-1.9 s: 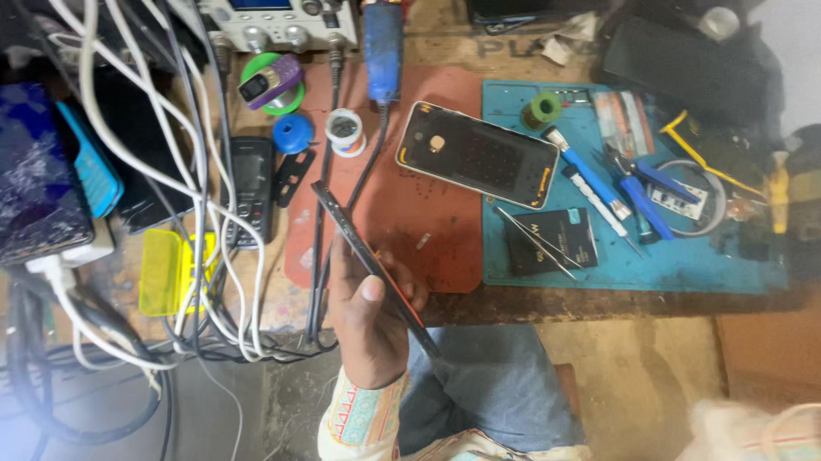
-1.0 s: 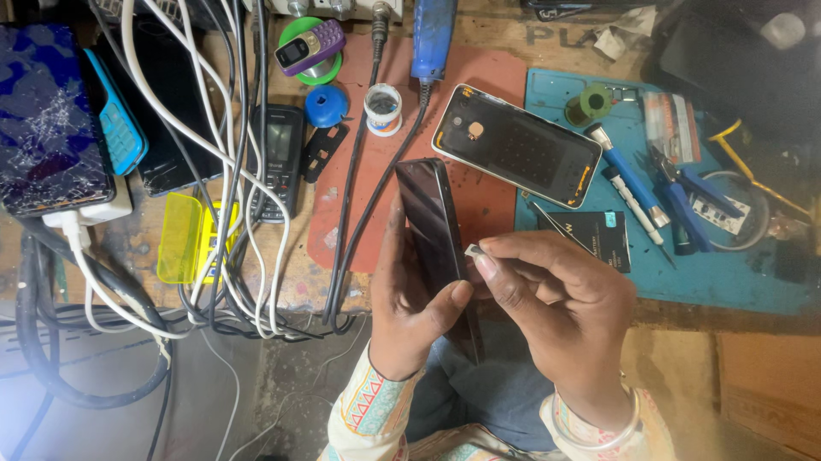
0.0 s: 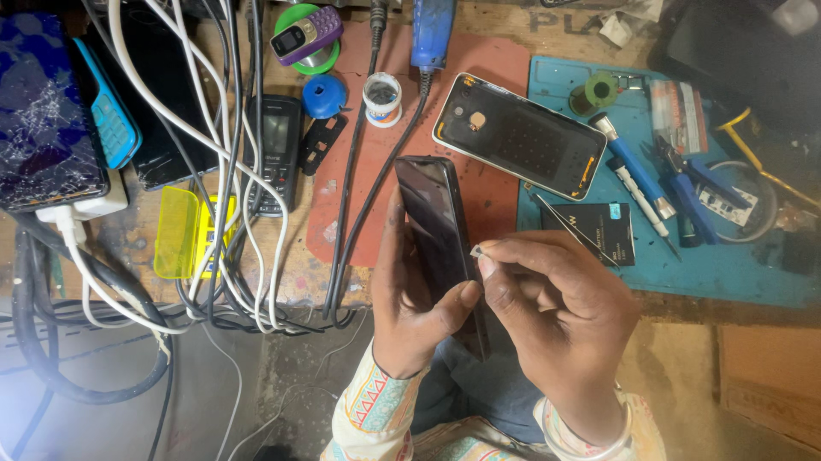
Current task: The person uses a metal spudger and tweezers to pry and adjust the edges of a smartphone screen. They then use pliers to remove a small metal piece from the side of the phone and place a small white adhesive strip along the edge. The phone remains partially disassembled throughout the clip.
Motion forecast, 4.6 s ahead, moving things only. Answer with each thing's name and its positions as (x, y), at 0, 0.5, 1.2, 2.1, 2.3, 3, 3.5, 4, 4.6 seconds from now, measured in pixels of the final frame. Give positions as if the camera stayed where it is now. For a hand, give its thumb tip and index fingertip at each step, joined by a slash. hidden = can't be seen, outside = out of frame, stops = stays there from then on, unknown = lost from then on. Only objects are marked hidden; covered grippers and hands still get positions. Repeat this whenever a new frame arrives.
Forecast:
small metal blade piece: (477, 252) (480, 249) (478, 257) (472, 252) (469, 254) (470, 260) (481, 261) (491, 271) (464, 261)
left hand: (467, 295)/(404, 192) (467, 294)/(405, 189) (470, 296)/(407, 190) (461, 294)/(409, 188) (459, 296)/(415, 191) (460, 298)/(412, 192) (450, 293)/(412, 191) (445, 297)/(412, 192) (459, 300)/(412, 193)
right hand: (490, 267)/(497, 246) (492, 266)/(498, 244) (490, 270)/(498, 248) (487, 270)/(495, 245) (486, 270)/(491, 244) (482, 276)/(488, 250) (490, 275)/(500, 253) (501, 286)/(518, 255) (475, 280)/(486, 252)

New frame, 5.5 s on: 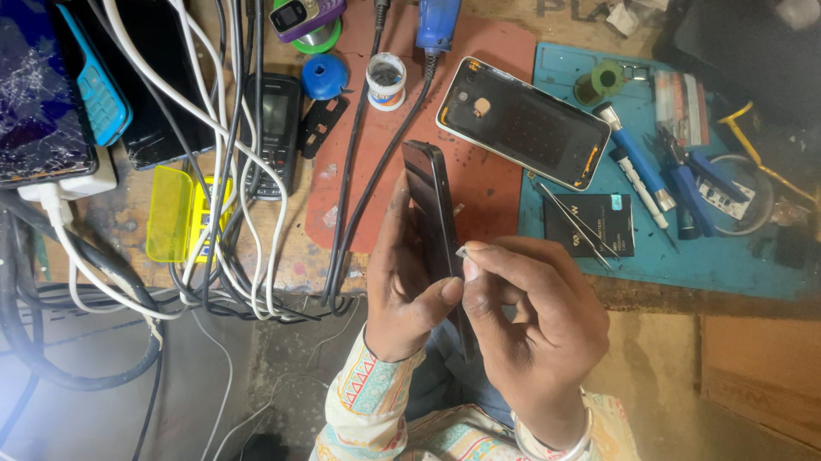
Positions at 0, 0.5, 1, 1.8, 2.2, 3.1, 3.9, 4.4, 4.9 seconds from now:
small metal blade piece: (462, 252) (462, 254) (465, 249) (463, 246) (460, 250) (463, 260) (491, 215) stops
left hand: (456, 288)/(408, 182) (457, 284)/(409, 178) (456, 286)/(411, 177) (454, 287)/(408, 178) (454, 287)/(410, 178) (453, 287)/(404, 180) (434, 290)/(409, 177) (444, 293)/(407, 182) (443, 290)/(407, 181)
right hand: (471, 272)/(483, 246) (474, 273)/(484, 248) (475, 266)/(486, 242) (473, 262)/(482, 239) (472, 271)/(481, 243) (479, 275)/(485, 252) (516, 223)/(509, 193) (518, 320)/(490, 279) (467, 263)/(460, 241)

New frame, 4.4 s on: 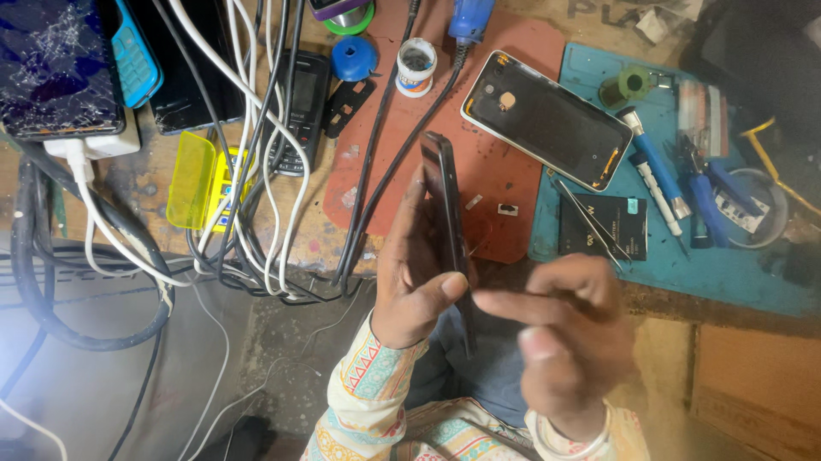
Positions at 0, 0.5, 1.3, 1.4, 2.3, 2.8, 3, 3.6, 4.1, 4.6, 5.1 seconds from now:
black smartphone: (448, 238) (446, 234) (454, 226) (455, 225) (459, 224) (462, 225) (461, 226) (461, 226) stops
left hand: (455, 283)/(424, 173) (453, 280)/(424, 171) (494, 272)/(410, 161) (493, 274)/(410, 162) (491, 279)/(417, 160) (491, 278)/(421, 161) (489, 279)/(420, 162) (489, 281)/(421, 164) (491, 281)/(424, 163) (493, 283)/(427, 160) (492, 283)/(429, 159)
right hand: (528, 314)/(503, 272) (480, 255)/(474, 233) (508, 245)/(497, 230) (509, 246)/(500, 229) (523, 246)/(510, 238) (512, 251)/(505, 241) (511, 252)/(505, 239) (512, 259)/(503, 245) (514, 263)/(507, 246) (520, 259)/(509, 245) (520, 259)/(508, 247)

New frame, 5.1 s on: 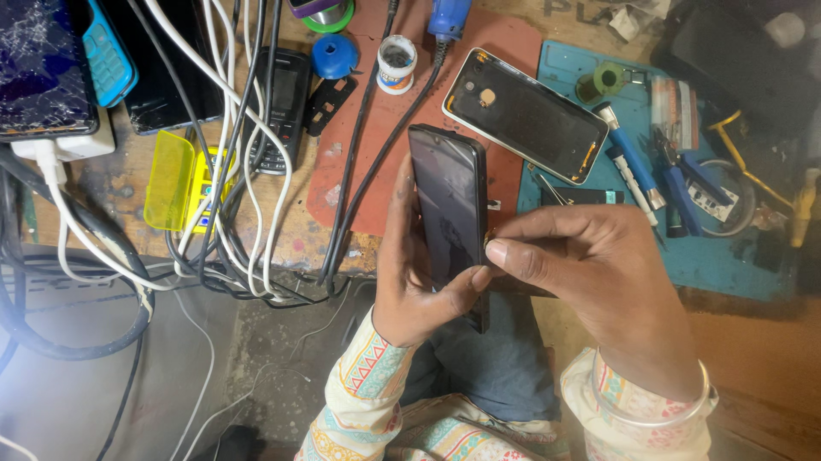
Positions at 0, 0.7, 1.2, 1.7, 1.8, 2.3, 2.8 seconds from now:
black smartphone: (453, 222) (452, 222) (445, 222) (431, 222) (429, 220) (430, 227) (436, 224)
left hand: (478, 277)/(413, 155) (478, 276)/(410, 160) (467, 273)/(408, 159) (450, 256)/(393, 160) (448, 259)/(394, 161) (436, 265)/(405, 162) (448, 262)/(411, 160)
right hand: (504, 252)/(492, 241) (513, 249)/(505, 238) (521, 249)/(528, 213) (697, 226)/(729, 162) (593, 230)/(593, 179) (471, 245)/(461, 218) (473, 237)/(466, 223)

